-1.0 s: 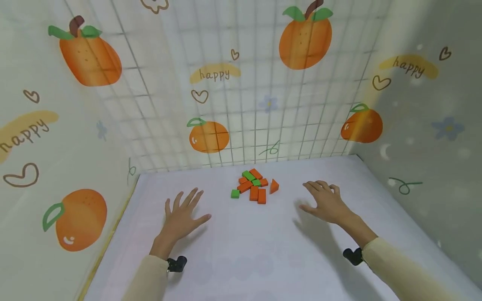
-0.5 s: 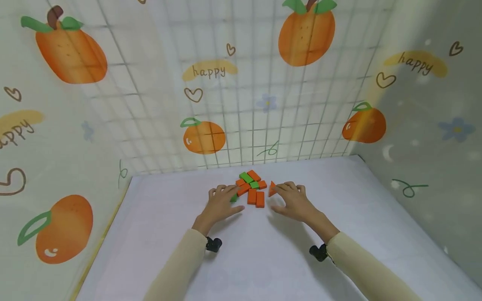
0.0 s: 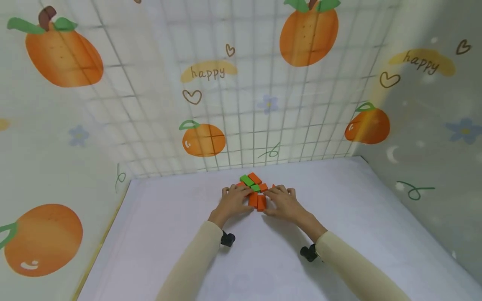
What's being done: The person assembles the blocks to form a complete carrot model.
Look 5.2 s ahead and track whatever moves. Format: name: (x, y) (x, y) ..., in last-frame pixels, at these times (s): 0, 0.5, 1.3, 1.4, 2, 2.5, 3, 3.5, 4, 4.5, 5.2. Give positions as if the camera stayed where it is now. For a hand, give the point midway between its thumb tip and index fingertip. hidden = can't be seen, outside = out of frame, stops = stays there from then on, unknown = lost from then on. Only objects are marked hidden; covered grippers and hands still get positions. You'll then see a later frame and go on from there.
orange rectangular block: (253, 200) (252, 205) (229, 228) stops
orange rectangular block: (261, 202) (262, 204) (262, 203) (262, 203) (261, 210) (244, 225) (240, 228) stops
left hand: (252, 199) (252, 206) (230, 227) (230, 228) (226, 229) stops
right hand: (262, 202) (262, 204) (260, 202) (260, 203) (257, 210) (242, 225) (237, 229) (237, 223) (243, 195) stops

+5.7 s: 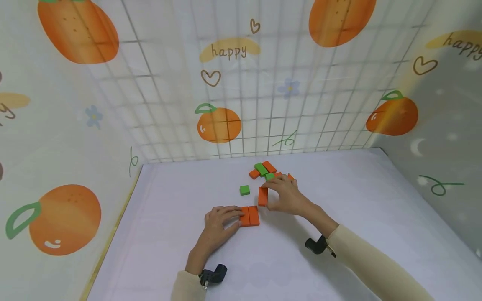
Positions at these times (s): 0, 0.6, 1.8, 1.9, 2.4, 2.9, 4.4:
orange rectangular block: (263, 196) (264, 213) stops
orange square block: (278, 175) (278, 175) (278, 175) (278, 175) (279, 176) (279, 176) (260, 222)
right hand: (262, 196) (263, 213) (269, 193) (272, 186) (275, 176) (277, 177) (256, 224)

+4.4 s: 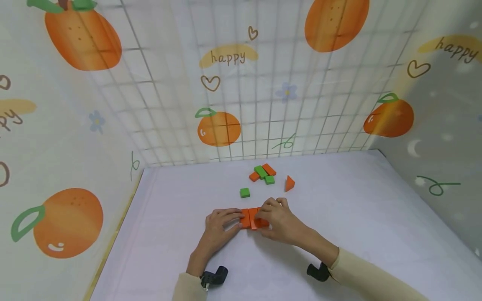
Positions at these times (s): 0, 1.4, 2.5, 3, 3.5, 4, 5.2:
orange square block: (260, 223) (251, 231) stops
orange square block: (255, 176) (255, 176) (253, 177) (257, 180) (263, 209) (263, 228) (261, 229)
right hand: (256, 225) (257, 205) (252, 178) (256, 183) (262, 211) (262, 230) (268, 199)

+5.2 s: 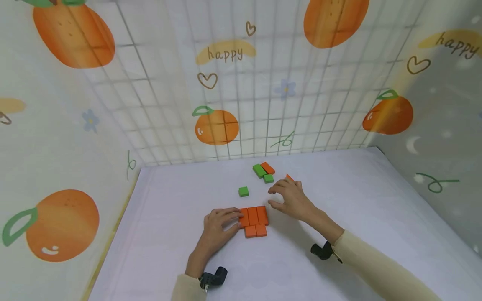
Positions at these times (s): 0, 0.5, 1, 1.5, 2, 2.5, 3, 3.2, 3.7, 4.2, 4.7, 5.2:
orange rectangular block: (268, 168) (268, 168) (266, 167) (267, 167) (268, 169) (262, 205) (257, 236) (258, 239) stops
right hand: (267, 198) (269, 174) (268, 170) (269, 172) (271, 174) (269, 209) (263, 235) (262, 238) (265, 238) (282, 194) (289, 181) (290, 188)

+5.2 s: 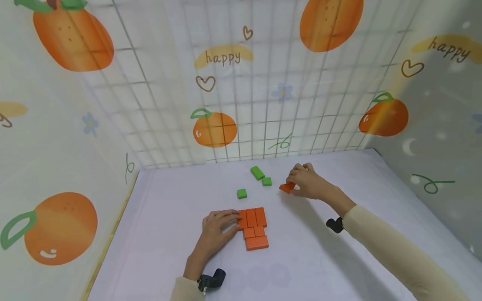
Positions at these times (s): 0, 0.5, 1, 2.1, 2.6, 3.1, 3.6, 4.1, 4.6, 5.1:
orange triangular block: (287, 187) (273, 217) (259, 249) stops
green rectangular block: (258, 172) (258, 172) (258, 172) (258, 172) (257, 172) (257, 172) (252, 184) (249, 202) stops
right hand: (288, 190) (274, 219) (259, 249) (260, 188) (258, 174) (258, 174) (256, 185) (252, 201) (251, 199) (242, 193)

